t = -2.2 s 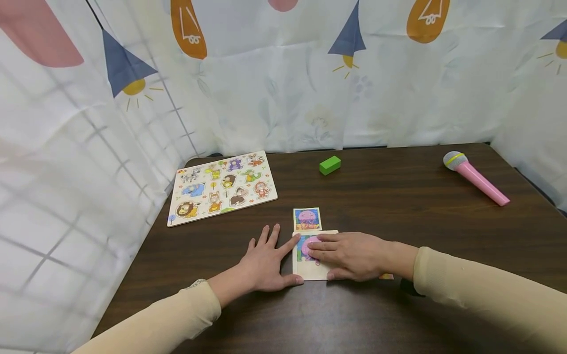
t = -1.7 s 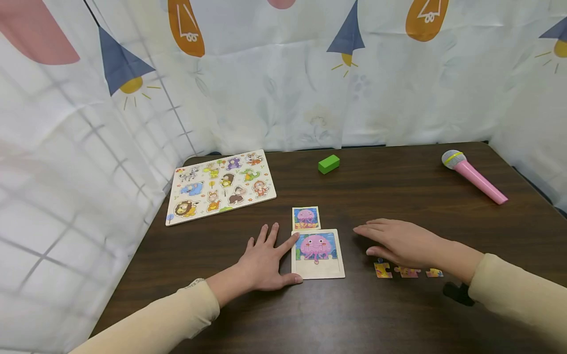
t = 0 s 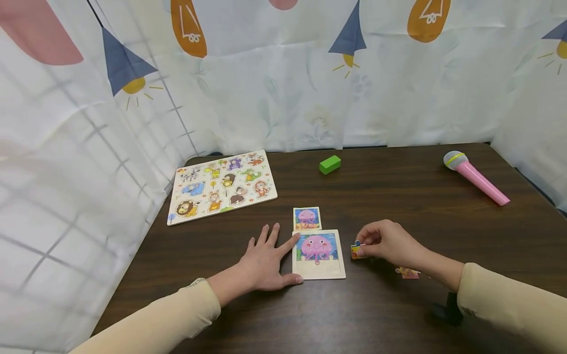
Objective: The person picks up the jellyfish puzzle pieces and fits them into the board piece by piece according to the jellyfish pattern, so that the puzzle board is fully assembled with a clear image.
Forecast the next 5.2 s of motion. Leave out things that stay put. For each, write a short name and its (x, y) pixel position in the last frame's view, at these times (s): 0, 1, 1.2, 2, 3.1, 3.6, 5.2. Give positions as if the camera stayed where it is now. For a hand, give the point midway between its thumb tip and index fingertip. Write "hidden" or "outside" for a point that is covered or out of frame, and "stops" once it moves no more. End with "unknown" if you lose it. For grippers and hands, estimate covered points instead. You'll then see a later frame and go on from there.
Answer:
yellow-green corner puzzle piece: (356, 251) (303, 267) stops
pink-yellow edge puzzle piece: (408, 272) (408, 272) (408, 272) (408, 272) (408, 272) (408, 272) (369, 256)
right hand: (349, 254) (297, 268) (297, 269) (298, 263) (320, 252) (382, 247) (363, 256)

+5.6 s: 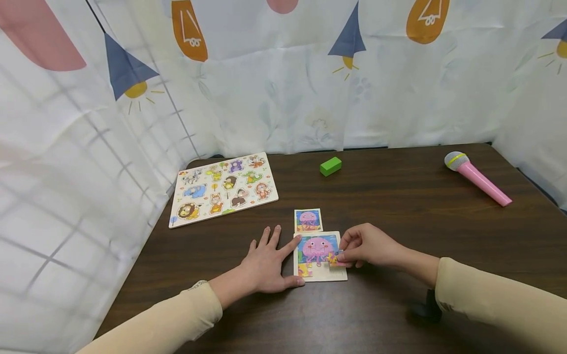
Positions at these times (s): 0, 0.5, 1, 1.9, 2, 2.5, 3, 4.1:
pink-yellow edge puzzle piece: (336, 260) (320, 269) stops
right hand: (332, 260) (314, 268) (315, 271) (314, 267) (315, 264) (321, 259) (325, 259) (406, 250)

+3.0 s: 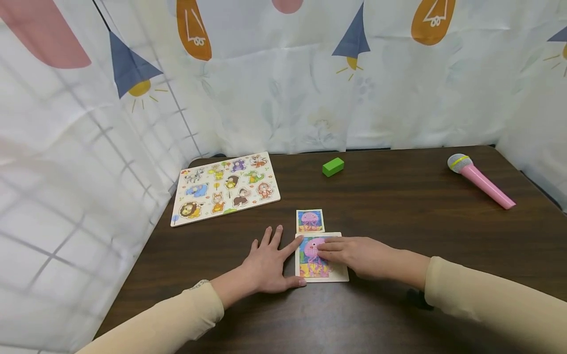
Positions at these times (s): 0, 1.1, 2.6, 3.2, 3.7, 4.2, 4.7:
blue-yellow corner puzzle piece: (439, 276) (439, 276) (403, 255) (353, 257) (337, 268) stops
right hand: (327, 260) (409, 252) (396, 254) (348, 258) (330, 266) stops

